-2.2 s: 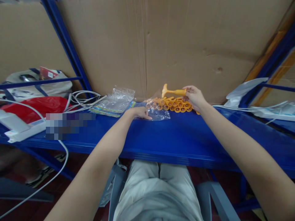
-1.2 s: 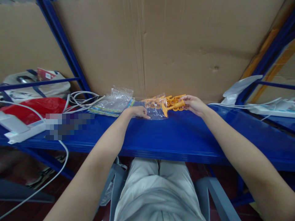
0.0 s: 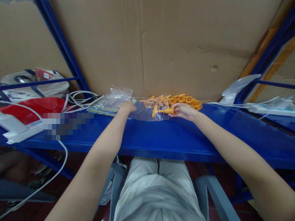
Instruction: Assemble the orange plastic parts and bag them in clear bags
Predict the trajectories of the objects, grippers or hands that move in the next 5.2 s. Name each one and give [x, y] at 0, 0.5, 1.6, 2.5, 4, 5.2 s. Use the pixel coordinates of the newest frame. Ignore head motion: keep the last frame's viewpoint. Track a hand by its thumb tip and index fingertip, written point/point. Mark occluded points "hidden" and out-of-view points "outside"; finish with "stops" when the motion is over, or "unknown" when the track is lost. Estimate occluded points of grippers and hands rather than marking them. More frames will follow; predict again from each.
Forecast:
clear plastic bag: [150, 111] [149, 109] [155, 103] [159, 107] [153, 110] [157, 116]
orange plastic leg-shaped part: [163, 111] [161, 108] [163, 105] [159, 110] [144, 113] [149, 118]
left hand: [135, 110]/[131, 104] [139, 104]/[141, 99] [144, 102]/[145, 97] [150, 102]/[154, 95] [144, 108]/[144, 103] [149, 111]/[148, 106]
right hand: [174, 112]/[172, 106] [172, 110]/[172, 105] [173, 108]/[173, 102] [169, 113]/[170, 107] [167, 106]/[167, 109] [171, 98]/[167, 96]

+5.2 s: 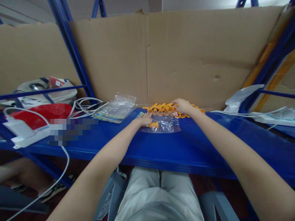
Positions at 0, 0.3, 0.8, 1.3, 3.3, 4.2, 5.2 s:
clear plastic bag: [160, 123] [161, 124] [160, 125] [162, 125] [169, 130] [168, 127] [164, 124]
orange plastic leg-shaped part: hidden hidden hidden [163, 103] [164, 122] [163, 120] [158, 118]
left hand: [152, 118]/[151, 113] [154, 119]/[153, 113] [155, 119]/[154, 113] [154, 119]/[153, 114] [163, 114]/[164, 114] [166, 114]/[170, 114] [162, 120]/[159, 114]
right hand: [174, 106]/[170, 104] [159, 107]/[163, 106] [159, 109]/[163, 106] [162, 105]/[162, 101] [171, 121]/[167, 120] [172, 123]/[168, 117] [191, 113]/[188, 107]

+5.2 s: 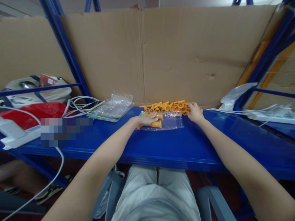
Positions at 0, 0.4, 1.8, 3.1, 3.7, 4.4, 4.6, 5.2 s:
orange plastic leg-shaped part: [189, 108] [189, 107] [185, 116] [177, 121] [173, 121] [171, 120] [170, 120] [167, 119]
left hand: [159, 118]/[156, 113] [159, 118]/[158, 113] [159, 118]/[157, 112] [159, 117]/[158, 115] [153, 111]/[150, 115] [150, 114]/[147, 115] [152, 115]/[150, 117] [152, 114]/[152, 115]
right hand: [187, 111]/[185, 105] [189, 109]/[187, 105] [182, 109]/[186, 105] [174, 123]/[171, 121] [174, 120]/[171, 117] [171, 119]/[169, 118] [171, 119]/[168, 118] [169, 122]/[165, 117]

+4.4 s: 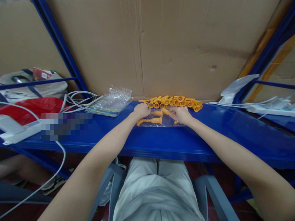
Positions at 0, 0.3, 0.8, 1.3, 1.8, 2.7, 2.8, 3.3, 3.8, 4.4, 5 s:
orange plastic leg-shaped part: [171, 114] [169, 114] [167, 113] [166, 113] [161, 111] stops
left hand: [149, 109]/[146, 109] [151, 109]/[149, 111] [151, 109]/[151, 109] [150, 109]/[150, 108] [149, 108]/[151, 107] [158, 113]/[155, 116] [158, 113]/[155, 115] [158, 112]/[156, 116] [159, 113]/[155, 118] [158, 112]/[157, 114] [158, 112]/[157, 115]
right hand: [170, 113]/[169, 112] [170, 113]/[168, 112] [169, 116]/[164, 111] [173, 113]/[174, 117] [169, 115]/[168, 117] [166, 117]/[163, 118] [166, 119]/[163, 118] [165, 123]/[162, 121] [169, 115]/[168, 117] [168, 117]/[163, 116] [181, 104]/[178, 104]

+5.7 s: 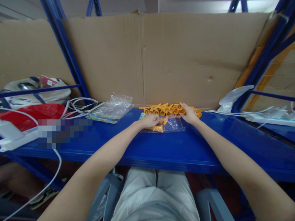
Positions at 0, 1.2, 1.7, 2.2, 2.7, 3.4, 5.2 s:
clear plastic bag: [163, 125] [163, 124] [163, 124] [159, 122] stops
orange plastic leg-shaped part: [183, 110] [189, 106] [186, 117] [189, 123] [185, 119] hidden hidden
left hand: [159, 120]/[157, 122] [158, 120]/[157, 122] [159, 119]/[158, 122] [155, 118]/[154, 121] [153, 115]/[152, 117] [147, 112]/[141, 112] [150, 112]/[147, 111]
right hand: [180, 113]/[179, 103] [188, 104]/[184, 103] [186, 116]/[183, 115] [196, 122]/[189, 121] [187, 120]/[185, 120] unknown

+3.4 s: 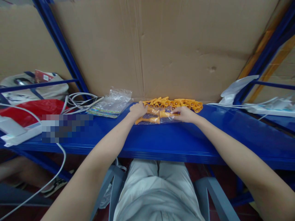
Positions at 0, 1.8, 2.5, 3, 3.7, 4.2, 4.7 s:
orange plastic leg-shaped part: hidden hidden hidden [178, 104] [181, 102] [187, 97] [193, 93]
left hand: [147, 105]/[141, 105] [151, 105]/[147, 105] [148, 108]/[144, 106] [143, 107]/[139, 107] stops

